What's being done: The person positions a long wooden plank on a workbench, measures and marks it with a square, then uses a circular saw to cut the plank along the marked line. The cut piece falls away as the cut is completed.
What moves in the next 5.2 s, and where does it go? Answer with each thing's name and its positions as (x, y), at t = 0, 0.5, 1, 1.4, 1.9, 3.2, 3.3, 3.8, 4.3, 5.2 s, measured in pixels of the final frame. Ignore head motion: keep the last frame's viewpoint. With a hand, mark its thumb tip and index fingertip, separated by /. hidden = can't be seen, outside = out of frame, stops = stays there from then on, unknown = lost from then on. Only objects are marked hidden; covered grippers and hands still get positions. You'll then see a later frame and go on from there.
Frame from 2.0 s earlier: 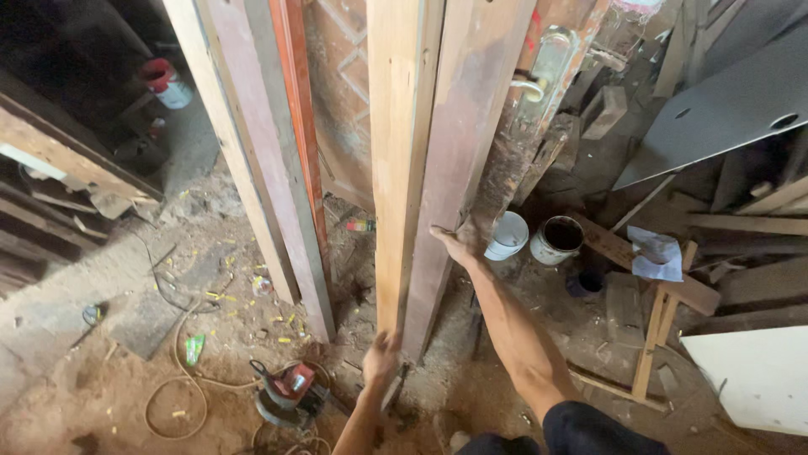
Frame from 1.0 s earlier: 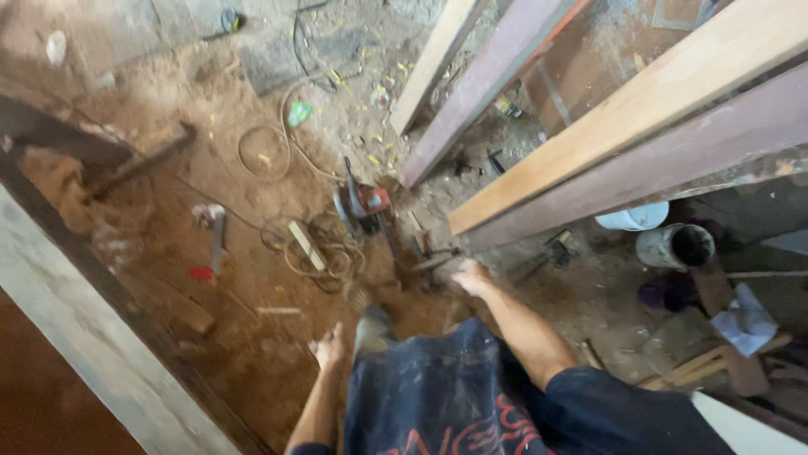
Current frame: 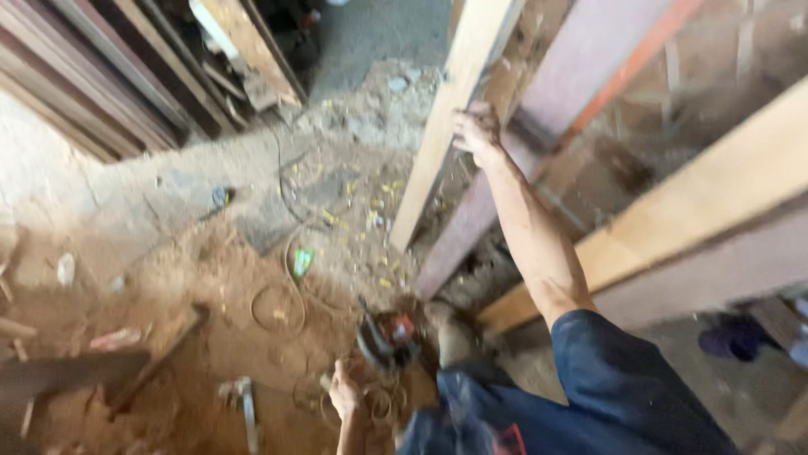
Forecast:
pale wooden plank with dark weathered side: (447, 114) (471, 50) (322, 88) (251, 372) outside outside outside outside outside outside
left hand: (335, 359)/(353, 357) (407, 203)/(403, 203) (376, 34)/(305, 25) (276, 265)/(243, 267) outside outside outside outside outside outside
right hand: (455, 119)/(468, 113) (470, 13)/outside (384, 133)/(379, 116) (378, 245)/(368, 279) (361, 331)/(372, 354) outside outside outside outside (341, 389)/(344, 392)

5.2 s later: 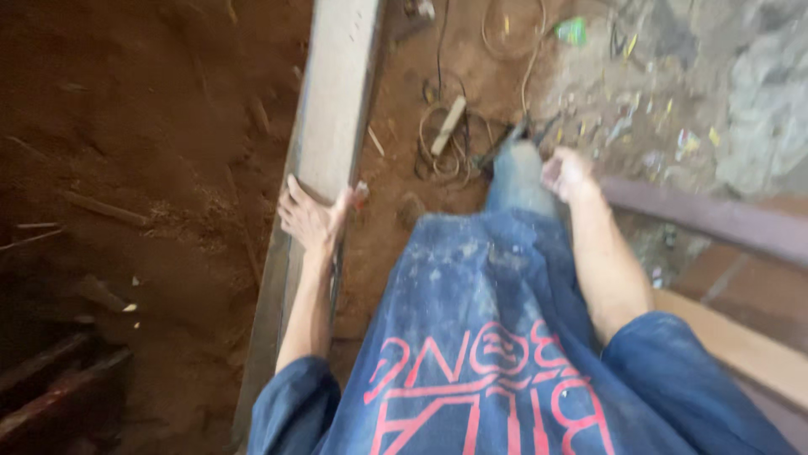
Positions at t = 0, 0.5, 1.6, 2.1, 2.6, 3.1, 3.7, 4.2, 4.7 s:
pale wooden plank with dark weathered side: (323, 164) (334, 100) (339, 62) (338, 78) (343, 71) (361, 36) (414, 61) (449, 77) (511, 108)
left hand: (351, 192)/(287, 177) (330, 111)/(296, 123) outside outside/(313, 8) outside outside outside outside/(523, 1) outside/(624, 27)
right hand: (554, 145)/(550, 149) (551, 65)/(551, 69) outside outside outside outside outside outside outside/(564, 16)

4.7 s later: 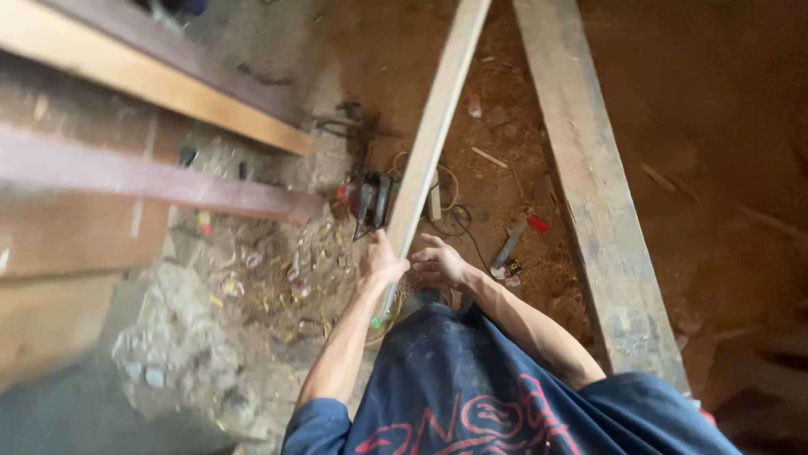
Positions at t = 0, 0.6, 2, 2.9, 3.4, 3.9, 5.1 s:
pale wooden plank with dark weathered side: (436, 120) (427, 108) (345, 301) outside outside outside (186, 251)
smooth golden wooden plank: (151, 78) (151, 78) (151, 78) (151, 78) (151, 78) (151, 78) (138, 54)
left hand: (404, 264)/(381, 235) (378, 262)/(357, 232) (345, 402)/(295, 433) (70, 263)/(69, 262) (32, 227)/(34, 227) outside (155, 139)/(122, 129)
right hand: (420, 255)/(422, 235) (435, 142)/(420, 156) (348, 193)/(332, 229) (163, 243)/(170, 267) (290, 208)/(288, 214) (139, 126)/(150, 122) (119, 6)/outside

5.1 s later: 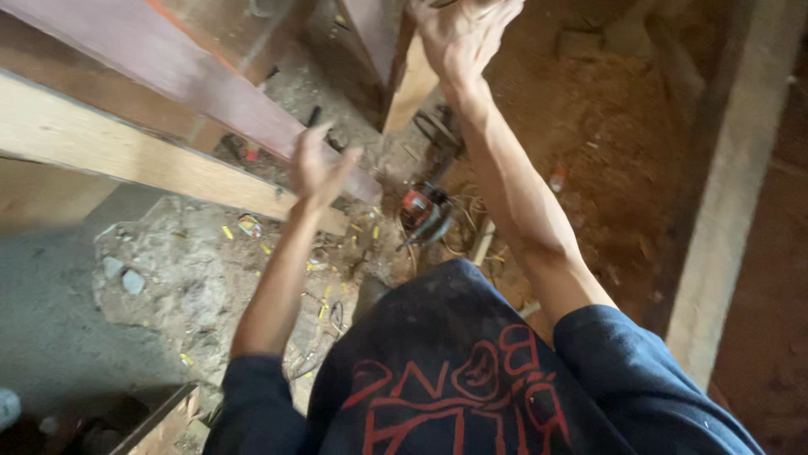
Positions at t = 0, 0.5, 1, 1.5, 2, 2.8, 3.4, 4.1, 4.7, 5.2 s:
smooth golden wooden plank: (414, 70) (630, 158) (608, 313) (531, 357) (585, 445) (624, 350) (648, 446) (754, 141) stops
left hand: (357, 146)/(330, 118) (557, 181)/(573, 113) (496, 238)/(494, 245) (510, 294)/(533, 310) (537, 392)/(560, 407) (645, 368)/(608, 355) (612, 349)/(582, 331) (399, 355)/(379, 368) (443, 243)/(436, 247) (441, 246)/(437, 247)
right hand: outside (763, 247)/outside (661, 428)/(785, 430) outside outside outside outside (582, 389)/(584, 389) (561, 256)/(561, 252) (503, 156)/(506, 156)

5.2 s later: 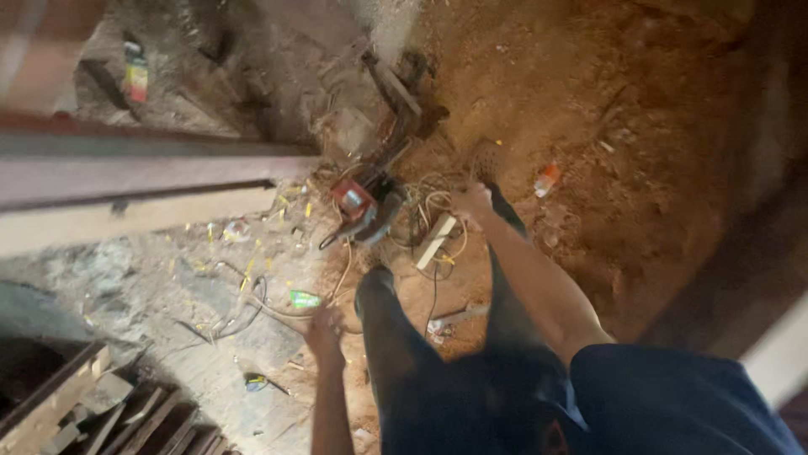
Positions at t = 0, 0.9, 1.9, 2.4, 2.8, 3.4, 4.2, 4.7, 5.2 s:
smooth golden wooden plank: (770, 341) (770, 341) (770, 341) (770, 341) (770, 341) outside outside outside outside
wooden marking gauge: hidden (440, 129) outside outside outside outside outside outside outside
left hand: (326, 310)/(326, 303) (398, 246)/(402, 245) outside outside outside outside outside outside outside
right hand: (448, 185)/(456, 179) (459, 164)/(455, 161) outside outside outside outside/(801, 238) outside outside (735, 320)/(705, 297)

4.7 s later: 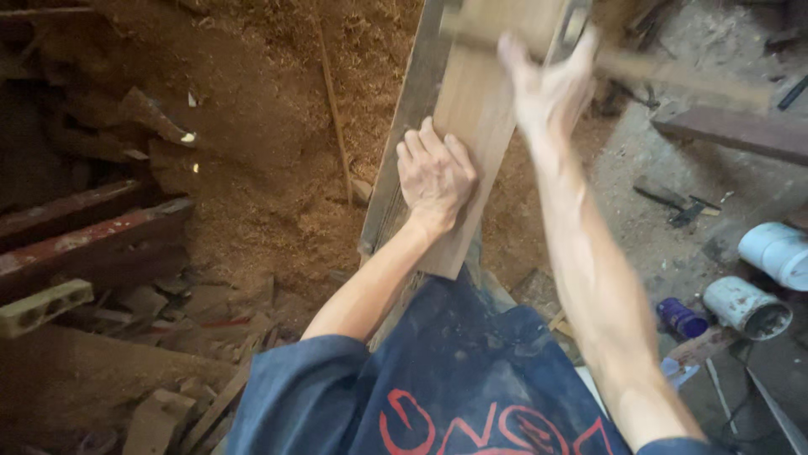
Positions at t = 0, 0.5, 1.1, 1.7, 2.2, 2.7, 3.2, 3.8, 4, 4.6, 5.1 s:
smooth golden wooden plank: (486, 82) (512, 1) (469, 124) (453, 164) (475, 87) outside outside outside outside outside outside
wooden marking gauge: (581, 53) (555, 116) (528, 180) (503, 232) (541, 137) outside outside outside outside outside outside
left hand: (448, 138)/(424, 118) (459, 130)/(424, 115) (431, 211)/(405, 196) (414, 279)/(389, 237) (445, 198)/(405, 174) outside outside outside outside outside outside
right hand: (499, 46)/(571, 24) outside (461, 171)/(513, 158) (439, 215)/(500, 204) (468, 118)/(532, 109) outside outside outside outside outside outside

